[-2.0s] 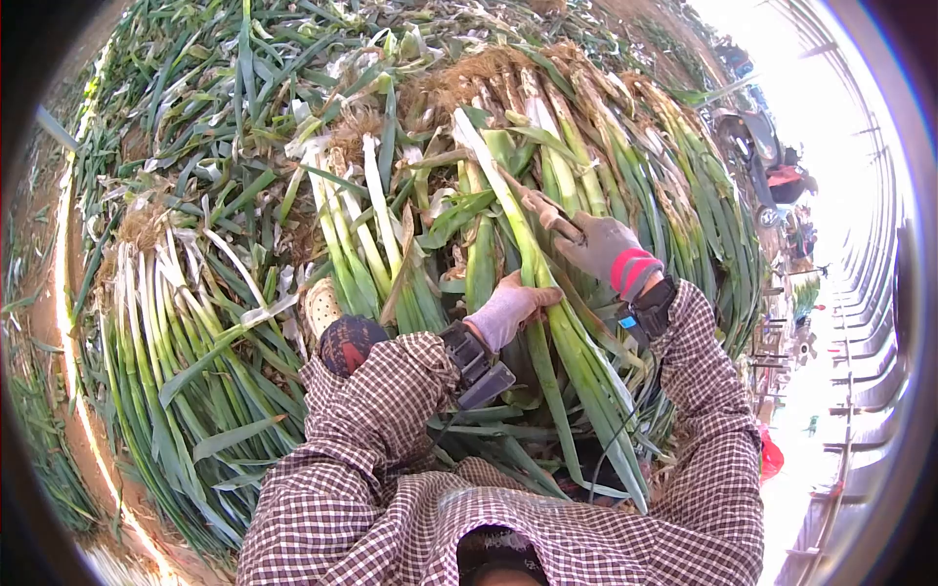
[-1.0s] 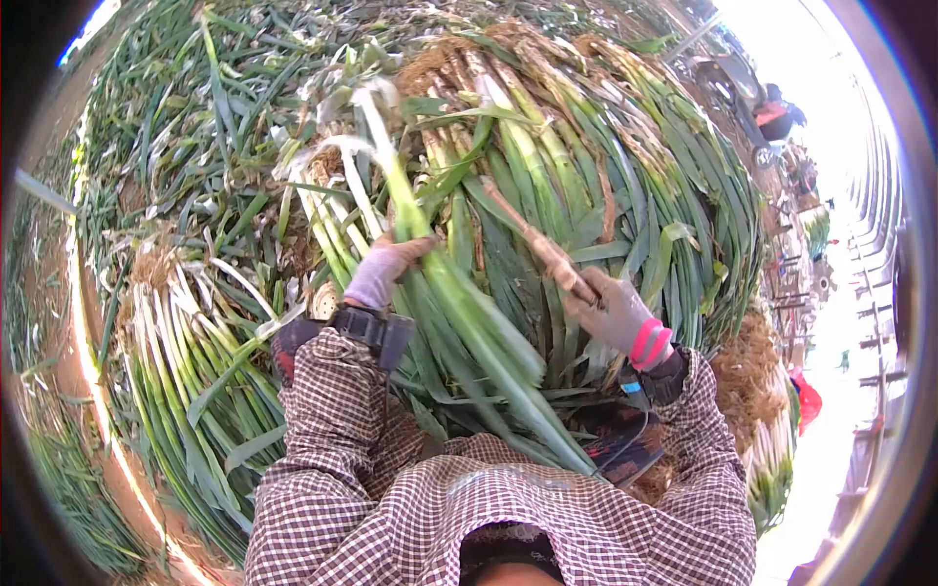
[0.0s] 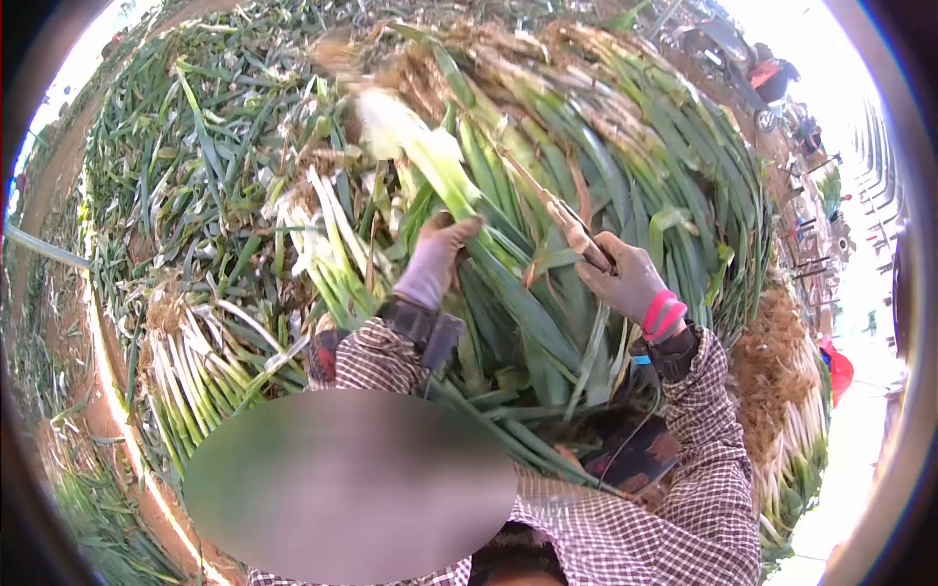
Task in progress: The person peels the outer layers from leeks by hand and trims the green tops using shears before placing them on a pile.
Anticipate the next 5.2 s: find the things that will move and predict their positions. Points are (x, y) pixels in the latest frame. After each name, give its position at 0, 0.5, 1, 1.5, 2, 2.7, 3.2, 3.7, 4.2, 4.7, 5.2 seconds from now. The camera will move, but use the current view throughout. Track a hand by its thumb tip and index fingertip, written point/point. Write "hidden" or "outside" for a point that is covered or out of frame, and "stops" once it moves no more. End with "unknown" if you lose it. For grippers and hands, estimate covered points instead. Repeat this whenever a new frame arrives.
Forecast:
shears with wrapped handles: (566, 223) (523, 272) (479, 161) (507, 208) (531, 201) (550, 146) (615, 227) (500, 243) (469, 206) (444, 149) (435, 167)
leek: (466, 212) (452, 238) (477, 240) (467, 238) (372, 248) hidden hidden hidden hidden hidden hidden
leek: hidden hidden hidden hidden hidden (517, 147) (504, 201) (460, 248) (448, 232) (438, 228) (418, 277)
left hand: (479, 213)/(472, 206) (452, 218)/(455, 222) (482, 246)/(482, 241) (455, 230)/(482, 244) (384, 244)/(362, 240) (545, 153)/(513, 159) (500, 197)/(500, 188) (464, 252)/(462, 242) (450, 237)/(454, 236) (433, 228)/(446, 232) (431, 286)/(433, 293)
right hand: (579, 265)/(597, 261) (548, 325)/(570, 314) (485, 192)/(518, 191) (514, 245)/(545, 239) (537, 233)/(562, 232) (563, 176)/(577, 176) (626, 273)/(642, 273) (522, 284)/(546, 272) (485, 241)/(510, 236) (449, 171)/(477, 168) (442, 201)/(466, 201)

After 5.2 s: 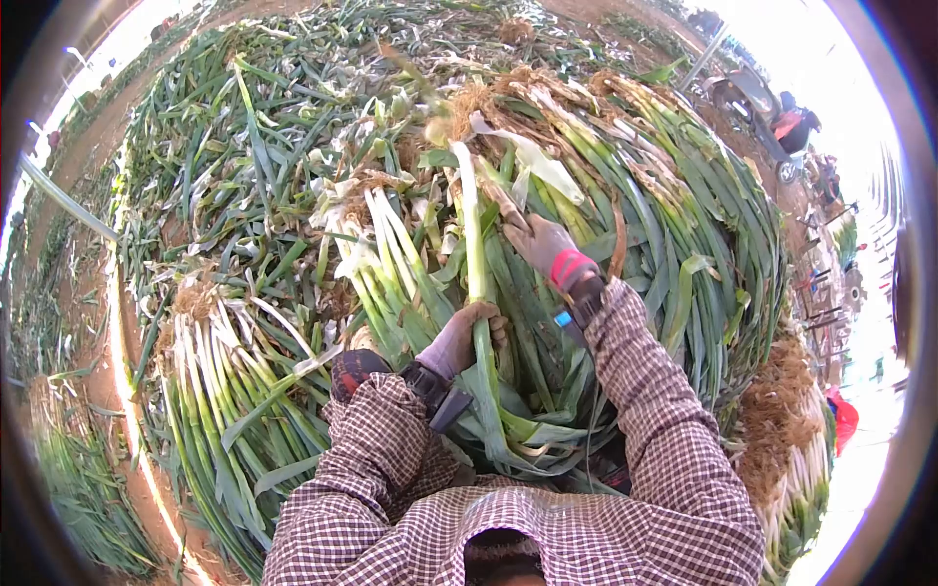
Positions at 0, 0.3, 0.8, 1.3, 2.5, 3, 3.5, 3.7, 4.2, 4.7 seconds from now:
shears with wrapped handles: (501, 199) (504, 230) (658, 290) (677, 346) (516, 196) (520, 201) (511, 188) (520, 177) (532, 218) (614, 282)
leek: (479, 296) (397, 295) hidden hidden hidden hidden hidden hidden hidden hidden
leek: hidden hidden (565, 204) (551, 223) (522, 258) (514, 260) (508, 264) (506, 266) (495, 263) (403, 308)
left hand: (491, 305)/(491, 311) (411, 282)/(411, 288) (583, 203)/(555, 191) (543, 224)/(519, 210) (536, 257)/(534, 251) (526, 261)/(516, 259) (523, 265)/(503, 263) (527, 269)/(510, 267) (497, 253)/(499, 268) (413, 310)/(400, 303)
right hand: (505, 230)/(524, 234) (514, 262)/(534, 261) (660, 327)/(671, 331) (675, 388)/(685, 387) (516, 208)/(543, 206) (525, 217)/(553, 208) (521, 205)/(546, 196) (514, 189)/(540, 179) (548, 242)/(568, 236) (620, 322)/(638, 321)

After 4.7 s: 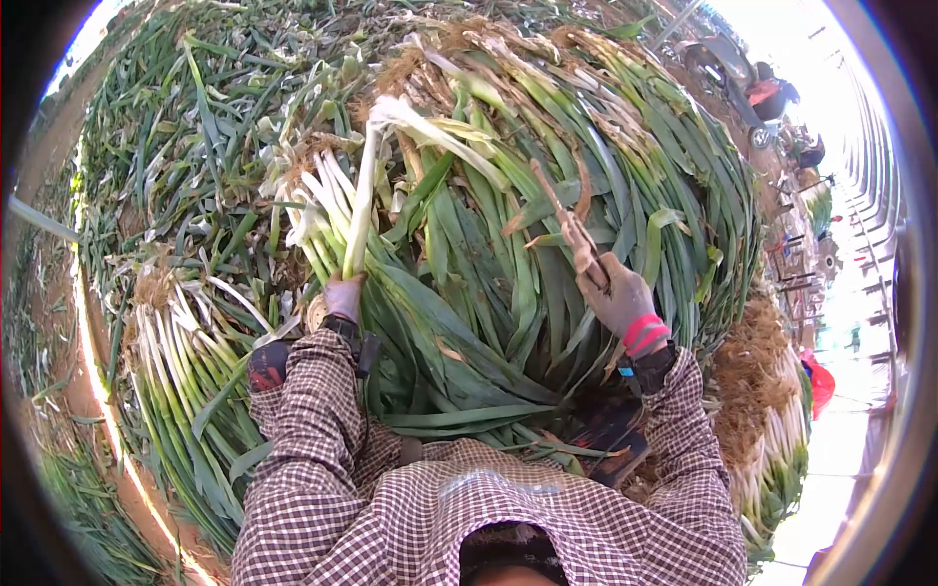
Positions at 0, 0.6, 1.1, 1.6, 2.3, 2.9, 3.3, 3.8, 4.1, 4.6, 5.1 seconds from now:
shears with wrapped handles: (575, 234) (418, 163) (434, 171) (623, 225) (609, 243) (547, 282) (516, 266) (476, 160) (472, 169) (498, 286) (466, 217)
leek: (353, 272) (380, 243) (351, 257) (357, 266) (357, 266) hidden hidden hidden hidden hidden hidden
peeled outer leek leaves: (476, 158) (458, 142) (458, 142) (469, 143) (228, 51) stops
small bunch of leeks: hidden hidden hidden hidden (474, 148) (472, 237) (465, 217) (481, 211) (478, 226) (432, 234) (448, 255)
left hand: (364, 273)/(351, 267) (391, 235)/(387, 244) (357, 247)/(355, 258) (486, 155)/(485, 152) (517, 153)/(461, 137) (498, 247)/(459, 219) (482, 225)/(455, 212) (502, 217)/(494, 200) (491, 234)/(490, 214) (449, 247)/(438, 217) (471, 253)/(473, 243)
right hand: (582, 278)/(602, 276) (423, 188)/(449, 183) (440, 197)/(462, 193) (615, 271)/(621, 273) (603, 296)/(613, 291) (561, 327)/(581, 315) (529, 303)/(550, 291) (484, 185)/(512, 182) (480, 193)/(505, 191) (520, 329)/(543, 322) (479, 247)/(504, 240)

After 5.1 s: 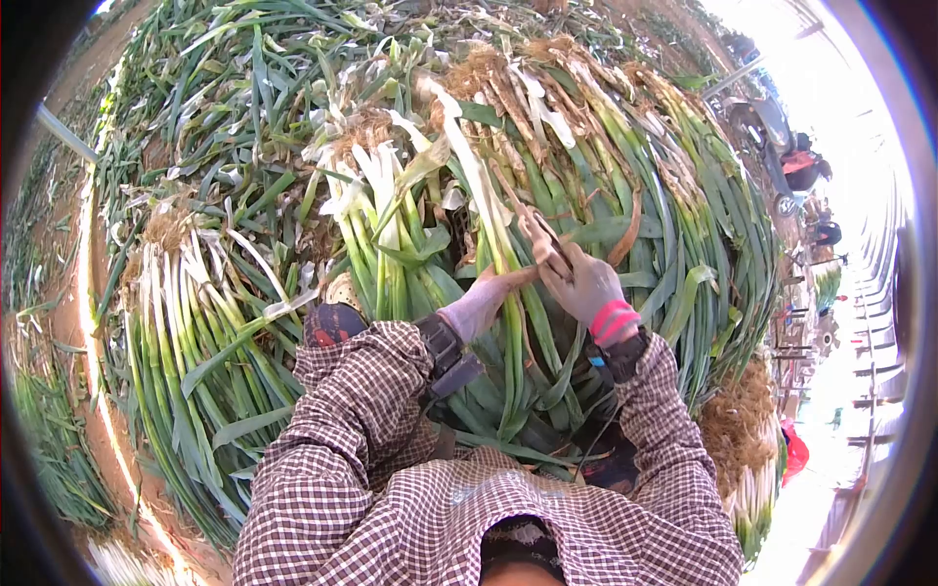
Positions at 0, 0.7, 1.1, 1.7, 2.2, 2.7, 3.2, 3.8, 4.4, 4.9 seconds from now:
shears with wrapped handles: (536, 234) (500, 225) (583, 254) (586, 207) (663, 261) (668, 279) (570, 331) (553, 220) (559, 200) (559, 195)
small bunch of leeks: (506, 267) (497, 265) (413, 220) (413, 246) hidden hidden hidden hidden hidden hidden
leek: hidden hidden hidden (541, 180) (540, 129) (499, 209) (515, 269) (529, 272) (546, 263) (535, 241)
left hand: (534, 271)/(532, 260) (525, 272)/(523, 274) (438, 219)/(405, 219) (565, 198)/(541, 189) (602, 128)/(586, 112) (523, 210)/(523, 212) (516, 266)/(522, 268) (526, 272)/(526, 272) (539, 273)/(534, 270) (535, 265)/(519, 245)
right hand: (544, 267)/(567, 265) (515, 244)/(536, 232) (588, 296)/(603, 294) (595, 236)/(606, 233) (661, 299)/(668, 300) (664, 324)/(672, 323) (579, 372)/(599, 369) (558, 247)/(577, 254) (559, 217)/(568, 199) (566, 196)/(570, 192)

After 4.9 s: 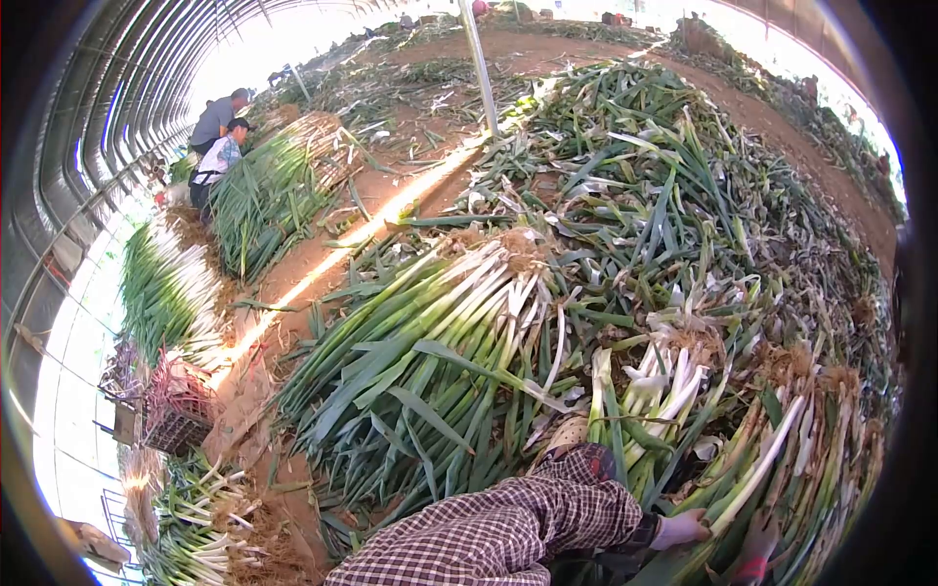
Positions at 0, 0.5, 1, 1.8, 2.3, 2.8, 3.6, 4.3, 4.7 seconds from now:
shears with wrapped handles: (761, 506) (764, 503) (768, 500) outside outside outside (685, 553) stops
leek: (718, 524) (724, 526) (691, 549) (616, 419) stops
left hand: (707, 538)/(710, 518) (707, 529)/(716, 522) (703, 559)/(705, 542) (713, 484)/(713, 461) (739, 470)/(734, 471) (697, 518)/(705, 488) (689, 529)/(686, 500) (693, 524)/(700, 504) (690, 522)/(693, 502)
right hand: (762, 510)/(766, 509) outside (755, 512)/(759, 525) outside outside outside (663, 578)/outside outside outside

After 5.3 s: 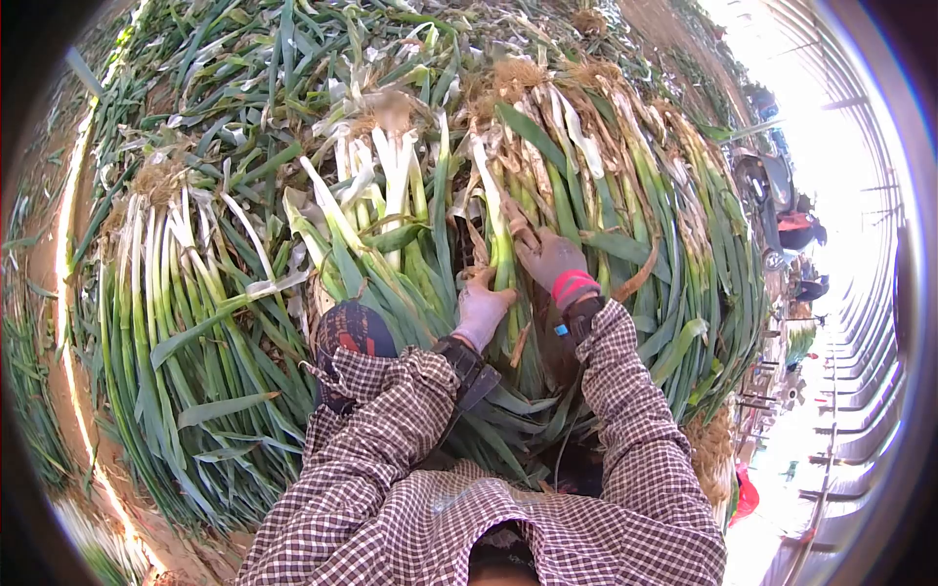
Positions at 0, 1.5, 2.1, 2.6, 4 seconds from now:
shears with wrapped handles: (516, 220) (505, 344) (531, 319) (520, 324) (507, 186)
leek: (503, 256) (453, 266) (407, 273) stops
leek: hidden (501, 257) (501, 257) (482, 273) (497, 285)
left hand: (511, 293)/(500, 273) (466, 283)/(467, 276) (502, 269)/(484, 255) (493, 292)/(474, 287) (503, 304)/(496, 293)
right hand: (517, 242)/(539, 242) (516, 384)/(533, 379) (535, 358)/(553, 356) (524, 364)/(545, 361) (506, 202)/(532, 209)

